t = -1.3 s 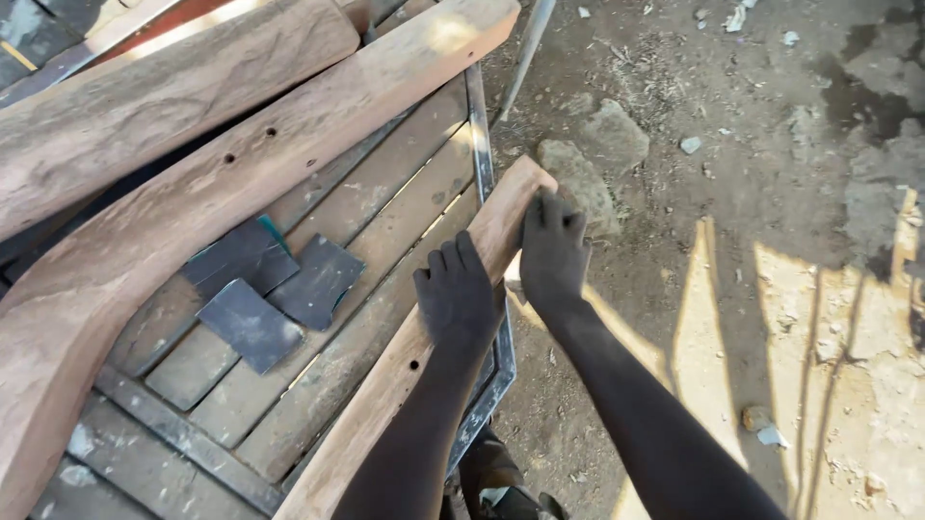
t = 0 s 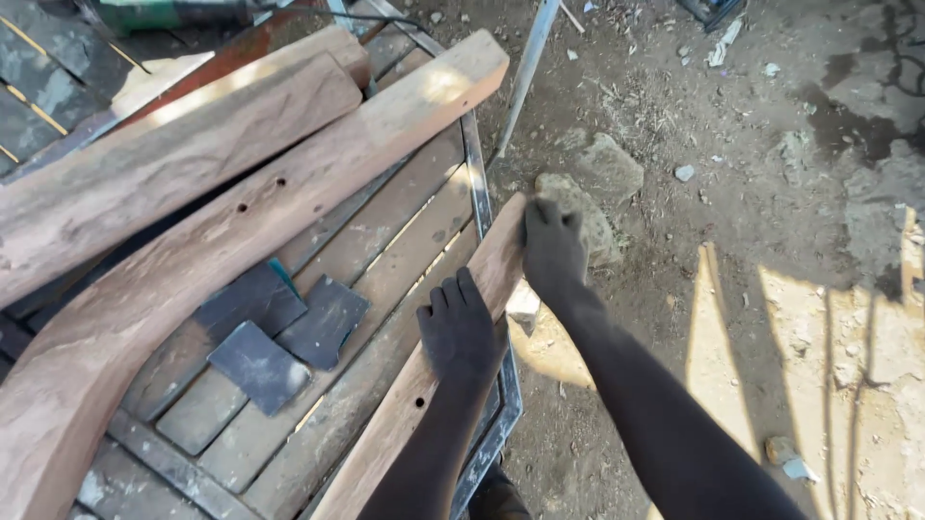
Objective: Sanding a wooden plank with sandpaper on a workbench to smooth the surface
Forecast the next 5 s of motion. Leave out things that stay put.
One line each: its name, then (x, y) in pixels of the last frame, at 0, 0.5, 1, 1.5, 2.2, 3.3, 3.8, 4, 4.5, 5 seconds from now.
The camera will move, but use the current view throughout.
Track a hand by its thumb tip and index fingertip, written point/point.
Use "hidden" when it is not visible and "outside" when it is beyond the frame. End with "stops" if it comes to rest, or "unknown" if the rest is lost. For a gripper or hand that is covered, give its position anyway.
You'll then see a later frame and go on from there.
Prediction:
dark sandpaper piece: (532, 214) (527, 225) (525, 234) (534, 218) (513, 237) (546, 233) (523, 239) (521, 261) (446, 364) (393, 447)
left hand: (500, 320)/(459, 273) (498, 320)/(459, 272) (499, 321)/(459, 271) (500, 320)/(459, 275) (497, 315)/(458, 273) (499, 321)/(462, 275) (501, 317)/(460, 274) (503, 316)/(458, 271) (396, 506)/(333, 454) outside
right hand: (529, 248)/(524, 213) (528, 259)/(523, 224) (528, 251)/(526, 223) (529, 238)/(529, 216) (516, 278)/(503, 249) (541, 263)/(525, 242) (528, 269)/(514, 237) (523, 283)/(504, 265) (466, 393)/(429, 375) (416, 474)/(363, 462)

